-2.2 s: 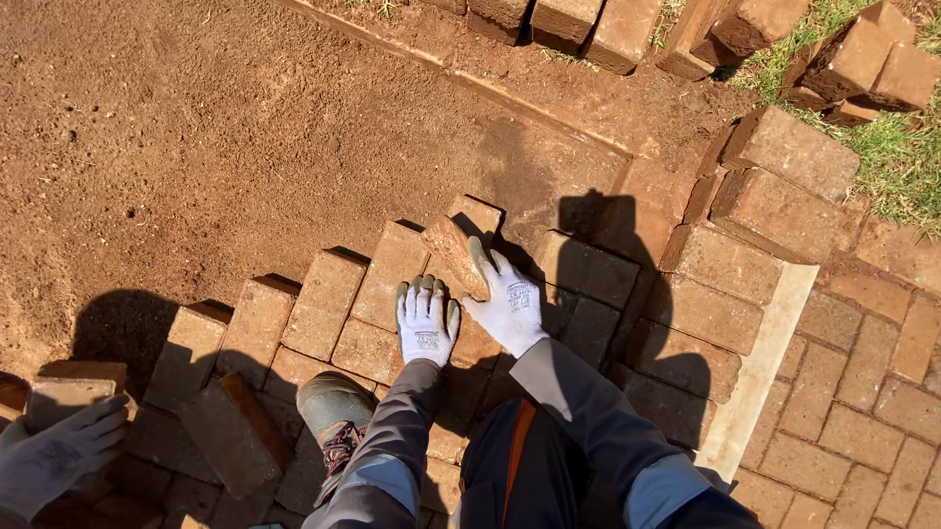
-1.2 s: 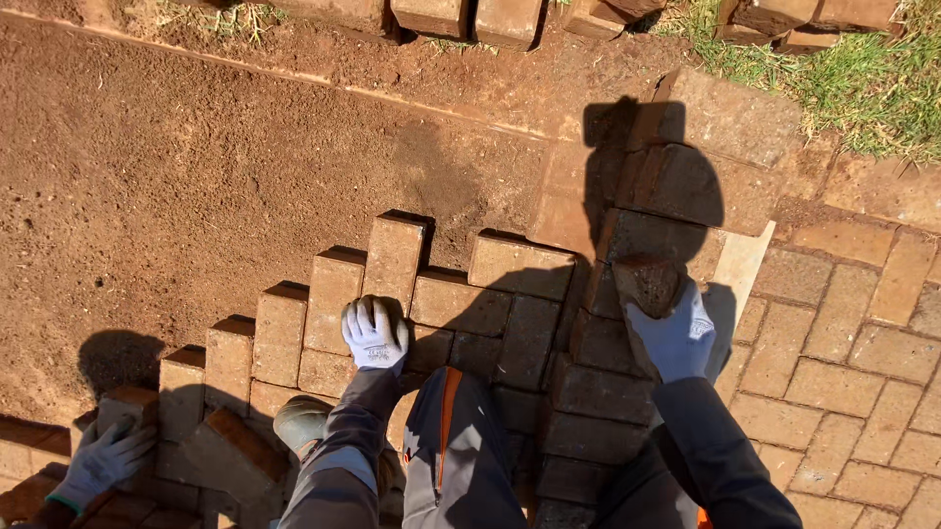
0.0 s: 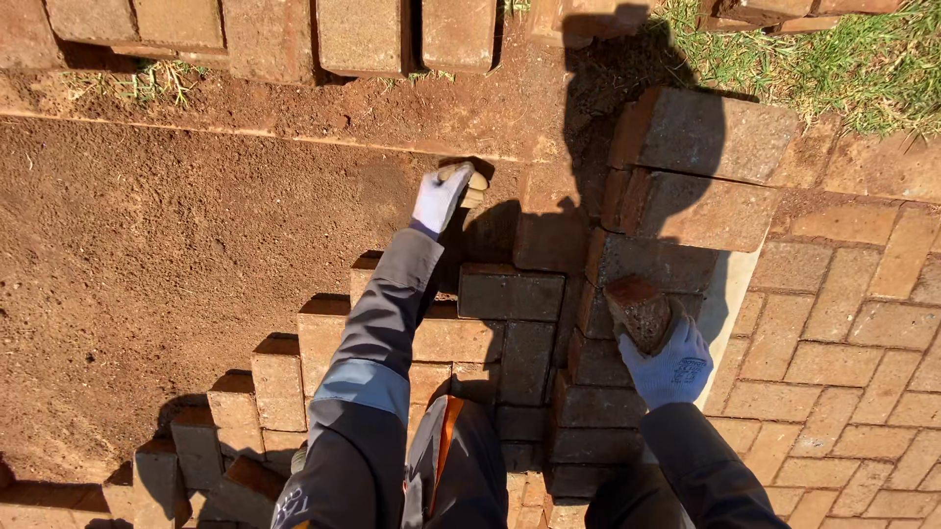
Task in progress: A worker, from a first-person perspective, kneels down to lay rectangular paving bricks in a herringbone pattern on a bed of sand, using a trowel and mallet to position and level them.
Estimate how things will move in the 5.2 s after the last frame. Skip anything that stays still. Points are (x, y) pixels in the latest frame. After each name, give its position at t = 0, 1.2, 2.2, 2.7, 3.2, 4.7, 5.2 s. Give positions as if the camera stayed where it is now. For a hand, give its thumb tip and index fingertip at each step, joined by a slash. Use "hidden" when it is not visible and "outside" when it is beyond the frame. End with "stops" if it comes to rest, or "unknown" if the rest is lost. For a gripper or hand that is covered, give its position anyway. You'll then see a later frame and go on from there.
reddish-brown paving brick: (640, 312) (639, 310) (637, 318) (640, 326) (531, 382) (476, 215) (486, 222)
left hand: (479, 171)/(485, 175) (492, 243)/(478, 200) (463, 226)/(441, 191) (467, 319)/(446, 288) (524, 385)/(525, 354) (501, 232)/(438, 228) (496, 226)/(469, 206)
right hand: (615, 347)/(674, 322) (616, 344)/(673, 320) (615, 342)/(677, 312) (625, 350)/(668, 315) (553, 360)/(575, 345) (592, 336)/(619, 325) (587, 336)/(617, 325)

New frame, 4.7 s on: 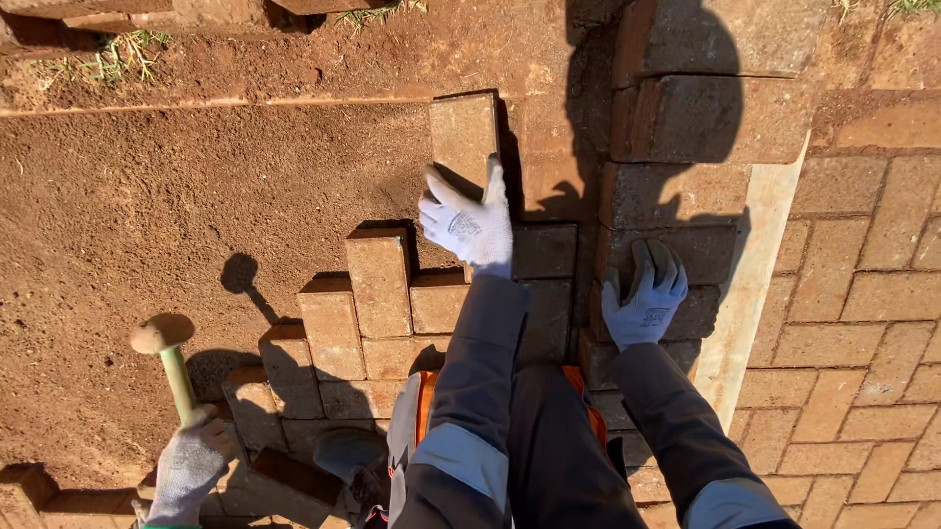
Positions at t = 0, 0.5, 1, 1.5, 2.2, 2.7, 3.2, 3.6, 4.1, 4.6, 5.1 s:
reddish-brown paving brick: (466, 150) (480, 160) (492, 146) (487, 161) stops
reddish-brown paving brick: (720, 119) (720, 119) (720, 119) (720, 119) (701, 129) (626, 117) (545, 93) (477, 95) (361, 115) (387, 121) (401, 108)
left hand: (497, 168)/(429, 174) (492, 166)/(462, 148) (507, 202)/(452, 153) (503, 204)/(454, 155) (502, 203)/(458, 148) (497, 201)/(461, 153) (510, 205)/(472, 159) (508, 205)/(474, 161) (509, 199)/(462, 167) (507, 202)/(472, 178) (503, 211)/(472, 192)
right hand: (611, 278)/(641, 261) (606, 278)/(638, 261) (607, 281)/(642, 261) (678, 187)/(744, 99) (679, 187)/(718, 86) (607, 150)/(641, 123) (550, 116)/(618, 8) (444, 107)/(508, 7) (388, 150)/(363, 38) (426, 186)/(411, 55) (445, 173)/(433, 39)

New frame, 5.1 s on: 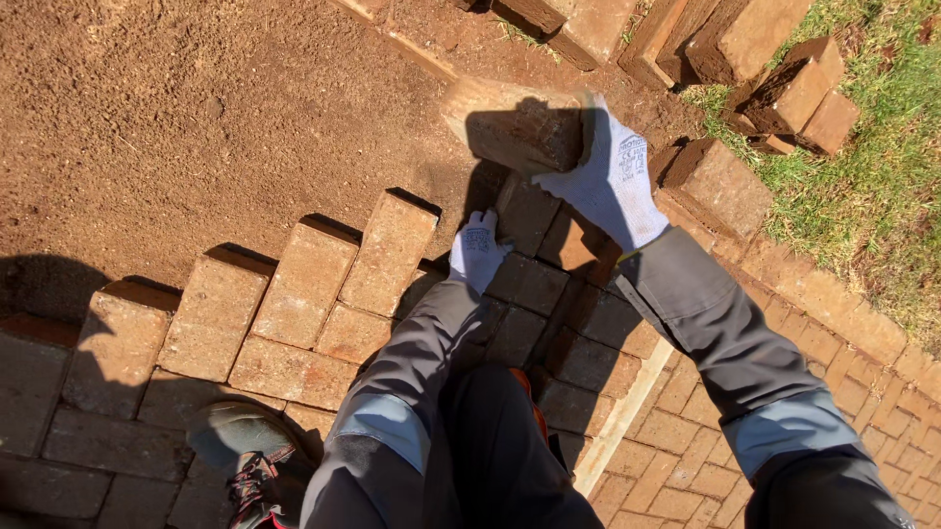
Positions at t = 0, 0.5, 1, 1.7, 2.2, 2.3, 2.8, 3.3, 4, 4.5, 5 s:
reddish-brown paving brick: (516, 125) (557, 195) (576, 245) (584, 237) (583, 234) (581, 237) (559, 366) (536, 296) (465, 282) (498, 170) (463, 166)
left hand: (518, 249)/(493, 222) (506, 255)/(490, 232) (504, 256)/(490, 228) (517, 229)/(501, 200) (512, 238)/(497, 204) (511, 238)/(496, 200) (507, 354)/(554, 334) (523, 327)/(481, 283) (480, 279)/(451, 239) (503, 159)/(459, 146) (476, 159)/(450, 155)
right hand: (522, 194)/(579, 96) (582, 261)/(642, 174) (571, 268)/(643, 204) (579, 254)/(642, 199) (573, 254)/(628, 195) (569, 263)/(626, 208) (604, 415)/(587, 327) (533, 316)/(563, 295) (530, 291)/(546, 259) (650, 251)/(683, 262) (612, 281)/(666, 272)

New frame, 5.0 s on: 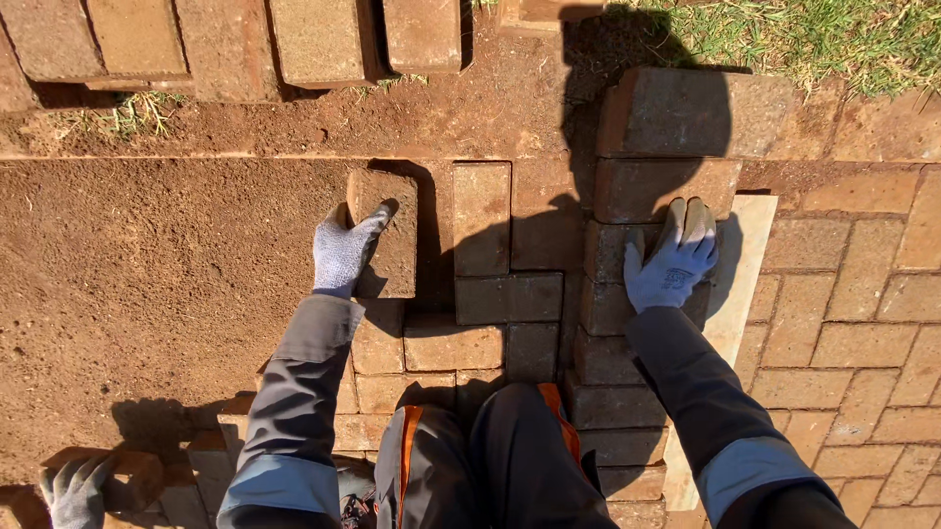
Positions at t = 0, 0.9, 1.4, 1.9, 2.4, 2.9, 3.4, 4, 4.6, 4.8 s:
reddish-brown paving brick: (382, 232) (419, 216) (434, 202) (462, 200) (488, 182) (425, 302) (427, 237) (418, 256) (425, 266) (428, 266)
left hand: (394, 218)/(374, 222) (416, 208)/(390, 177) (460, 230)/(395, 197) (496, 224)/(430, 191) (506, 209)/(446, 173) (412, 304)/(386, 284) (407, 239)/(407, 220) (405, 253)/(399, 224) (423, 271)/(408, 247) (431, 274)/(408, 257)
right hand: (619, 252)/(680, 221) (622, 249)/(676, 230) (624, 245)/(677, 228) (619, 253)/(668, 228) (622, 247)/(672, 221) (444, 317)/(453, 276) (462, 204)/(455, 161) (420, 237)/(418, 195) (426, 261)/(422, 216) (410, 236)/(411, 203)

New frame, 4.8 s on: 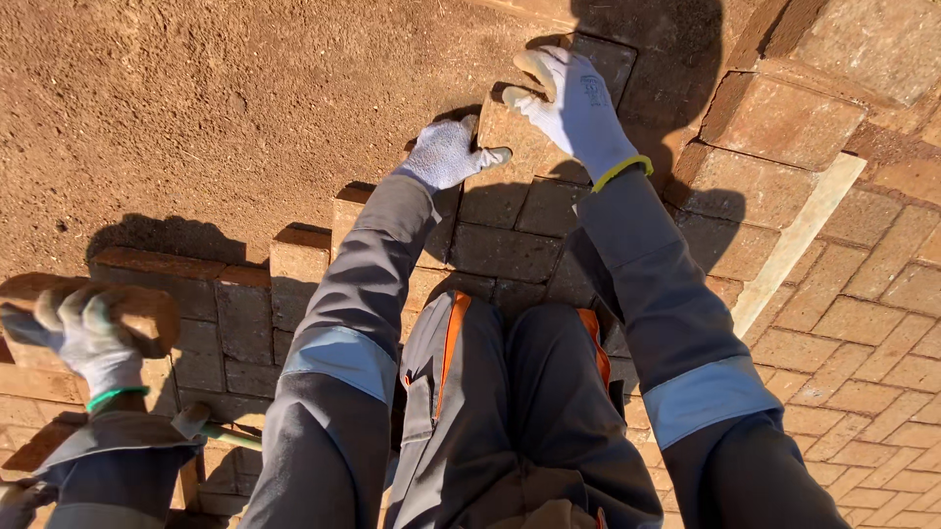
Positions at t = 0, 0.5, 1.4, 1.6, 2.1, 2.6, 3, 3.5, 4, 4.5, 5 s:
reddish-brown paving brick: (868, 44) (868, 44) (868, 44) (868, 44) (870, 34) (757, 82) (616, 211) (542, 184) (523, 184) (605, 99) (602, 35)
left hand: (515, 168)/(479, 147) (496, 135)/(496, 83) (426, 179)/(407, 176) (480, 163)/(473, 86) (486, 188)/(490, 87) (494, 194)/(463, 120) (481, 240)/(411, 187) (474, 233)/(417, 187) (449, 142)/(428, 125) (504, 122)/(501, 80) (504, 123)/(499, 89)
right hand: (513, 113)/(519, 74) (503, 120)/(495, 94) (497, 144)/(495, 88) (500, 147)/(495, 85) (828, 75)/outside (719, 159)/(840, 58) (635, 214)/(664, 207) (545, 200)/(567, 177) (498, 254)/(549, 205) (575, 123)/(650, 87) (575, 58)/(661, 47)

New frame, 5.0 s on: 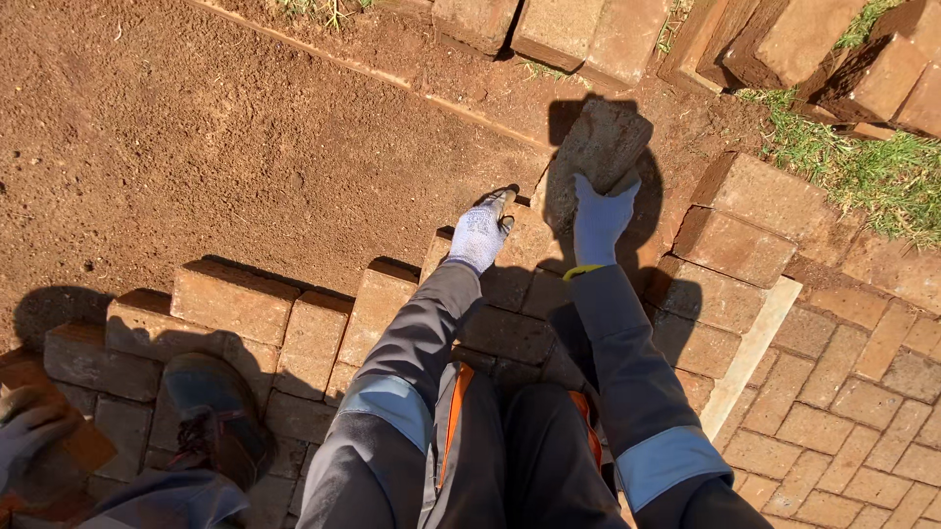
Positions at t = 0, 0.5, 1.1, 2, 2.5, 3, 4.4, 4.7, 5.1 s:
reddish-brown paving brick: (595, 162) (613, 261) (590, 256) (605, 254) (608, 266) (501, 344) (452, 193) (454, 191) (443, 198)
left hand: (519, 216)/(517, 190) (547, 182)/(548, 181) (548, 148)/(531, 154) (467, 227)/(443, 210) (446, 281)/(432, 266) (492, 345)/(498, 313) (465, 189)/(461, 146) (505, 182)/(502, 156) (501, 204)/(502, 183)
right hand: (580, 177)/(644, 177) (589, 274)/(653, 275) (576, 272)/(627, 273) (582, 278)/(642, 265) (599, 278)/(643, 268) (522, 363)/(533, 330) (576, 315)/(574, 305) stops

